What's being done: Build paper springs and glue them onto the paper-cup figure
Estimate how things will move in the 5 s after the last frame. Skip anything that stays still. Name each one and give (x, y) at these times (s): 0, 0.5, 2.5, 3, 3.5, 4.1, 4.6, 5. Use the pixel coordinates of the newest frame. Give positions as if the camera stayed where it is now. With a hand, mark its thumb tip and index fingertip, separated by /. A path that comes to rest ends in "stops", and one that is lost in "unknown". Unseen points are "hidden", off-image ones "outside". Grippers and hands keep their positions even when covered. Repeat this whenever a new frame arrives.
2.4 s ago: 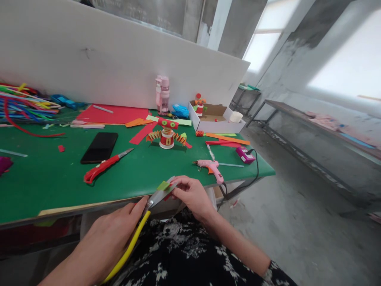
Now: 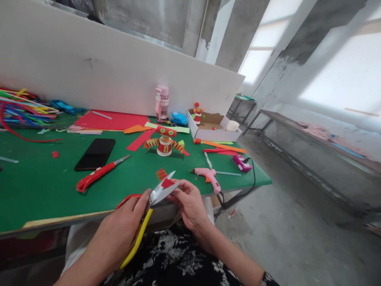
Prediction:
scissors with red and yellow handles: (152, 199) (152, 202) (19, 190) (27, 188) stops
red and green folded paper spring: (164, 178) (164, 180) (164, 185) (152, 182) (151, 167) (163, 178) (169, 182) (168, 182)
left hand: (134, 215)/(149, 191) (136, 217)/(149, 194) (29, 192)/(9, 204) (160, 191)/(153, 177) (163, 172)/(150, 162) (152, 178)/(146, 172) (157, 179)/(155, 171) (154, 183)/(151, 174)
right hand: (168, 188)/(173, 185) (168, 187)/(173, 188) (176, 181)/(175, 183) (158, 170)/(160, 174) (150, 170)/(149, 162) (163, 183)/(158, 169) (158, 191)/(163, 173) (163, 189)/(167, 172)

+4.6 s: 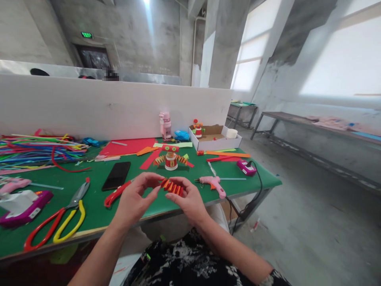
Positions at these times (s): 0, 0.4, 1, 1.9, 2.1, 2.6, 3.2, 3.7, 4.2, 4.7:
red and green folded paper spring: (173, 188) (172, 187) (171, 189) (176, 198) (170, 201) stops
pink hot glue gun: (213, 183) (213, 183) (213, 183) (213, 183) (211, 182) (214, 181) (197, 186) stops
left hand: (162, 186)/(161, 179) (161, 189)/(159, 183) (163, 188)/(165, 186) (166, 193)/(167, 192) (163, 195)/(162, 193) (159, 193)/(159, 192) (160, 196)/(162, 196) stops
right hand: (164, 195)/(168, 181) (168, 193)/(169, 179) (174, 188)/(170, 186) (183, 193)/(180, 187) (215, 185)/(213, 184) (217, 188)/(218, 188) (199, 194)/(199, 192) (198, 193)/(194, 185) stops

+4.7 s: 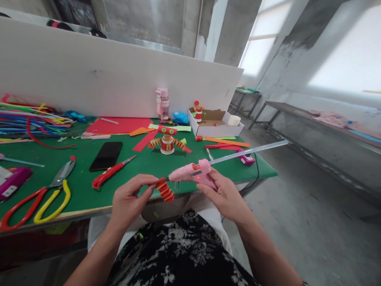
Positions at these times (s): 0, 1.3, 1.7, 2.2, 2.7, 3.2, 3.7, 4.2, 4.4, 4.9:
red and green folded paper spring: (165, 190) (166, 187) (166, 187) (166, 188) (166, 189) (163, 187) (166, 185) (160, 177) (161, 178) (163, 178)
pink hot glue gun: (193, 172) (190, 177) (190, 177) (192, 172) (185, 175) (189, 177) (203, 161) (238, 162) (237, 159) (229, 162)
left hand: (155, 184)/(159, 183) (157, 180)/(162, 179) (158, 182)/(162, 180) (156, 181)/(160, 181) (156, 182)/(161, 182) (153, 180)/(157, 180) (162, 179)/(159, 179) (160, 175)/(153, 172) (160, 176)/(153, 171) (156, 172)/(155, 171)
right hand: (198, 184)/(192, 172) (194, 188)/(189, 171) (193, 188)/(190, 170) (195, 182)/(192, 173) (189, 186)/(185, 172) (195, 187)/(192, 183) (204, 168)/(204, 171) (236, 164)/(239, 170) (237, 162)/(237, 172) (185, 170)/(187, 168)

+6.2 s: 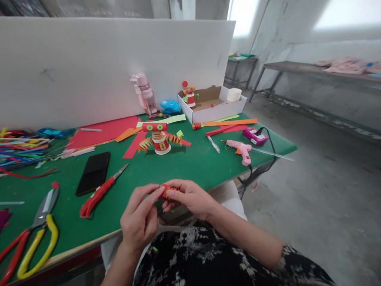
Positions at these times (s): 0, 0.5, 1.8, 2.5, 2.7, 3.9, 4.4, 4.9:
red and green folded paper spring: (168, 191) (176, 193) (169, 197) (167, 200) (168, 202) (171, 185) (180, 188) (178, 187)
left hand: (152, 201)/(167, 188) (174, 203)/(176, 186) (165, 200)/(171, 195) (163, 202)/(167, 197) (164, 204)/(169, 202) (161, 194)/(157, 175) (172, 190)/(170, 173) (180, 192)/(180, 184)
right hand: (164, 192)/(159, 193) (172, 174)/(162, 180) (170, 197)/(167, 196) (168, 201)/(165, 199) (168, 204)/(166, 204) (175, 177)/(172, 176) (181, 178)/(173, 180) (174, 180)/(168, 194)

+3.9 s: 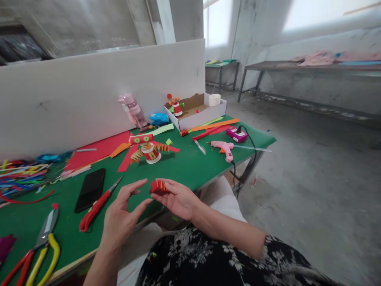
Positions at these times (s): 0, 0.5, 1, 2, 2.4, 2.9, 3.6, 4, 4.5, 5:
red and green folded paper spring: (158, 188) (166, 189) (166, 188) (151, 179) (151, 174) (152, 176) (143, 171) (141, 143) (140, 127) (142, 129)
left hand: (150, 196)/(145, 181) (157, 191)/(156, 177) (166, 192)/(166, 186) (155, 181)/(155, 181) (146, 180)/(149, 175) (150, 182)/(152, 184) (142, 173)/(146, 167) (129, 166)/(132, 159) (134, 174)/(136, 166) (135, 174)/(138, 166)
right hand: (162, 180)/(159, 180) (167, 180)/(159, 183) (163, 183)/(157, 196) (148, 182)/(151, 176) (147, 181)/(149, 167) (148, 181)/(147, 172) (147, 174)/(147, 161) (139, 143)/(141, 137) (135, 122)/(136, 121) (138, 126)/(139, 124)

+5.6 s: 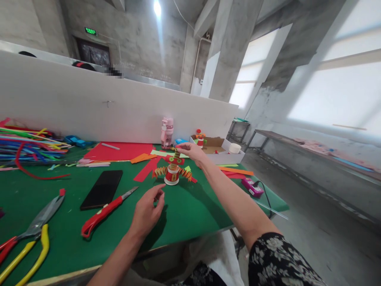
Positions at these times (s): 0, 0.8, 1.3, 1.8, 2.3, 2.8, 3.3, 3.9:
red and green folded paper spring: (177, 153) (177, 153) (177, 152) (178, 152) (178, 151) (178, 151) (181, 147) (182, 190)
left hand: (163, 193)/(166, 186) (163, 195)/(167, 189) (163, 195)/(167, 189) (163, 195)/(167, 190) (163, 195)/(168, 190) (164, 196)/(168, 190) (164, 195)/(168, 190) (172, 196)/(171, 189)
right hand: (176, 149)/(176, 147) (174, 152)/(175, 148) (175, 152)/(176, 148) (174, 153)/(176, 149) (174, 156)/(175, 148) (174, 158)/(174, 149) (177, 150)/(179, 142) (183, 189)/(182, 181)

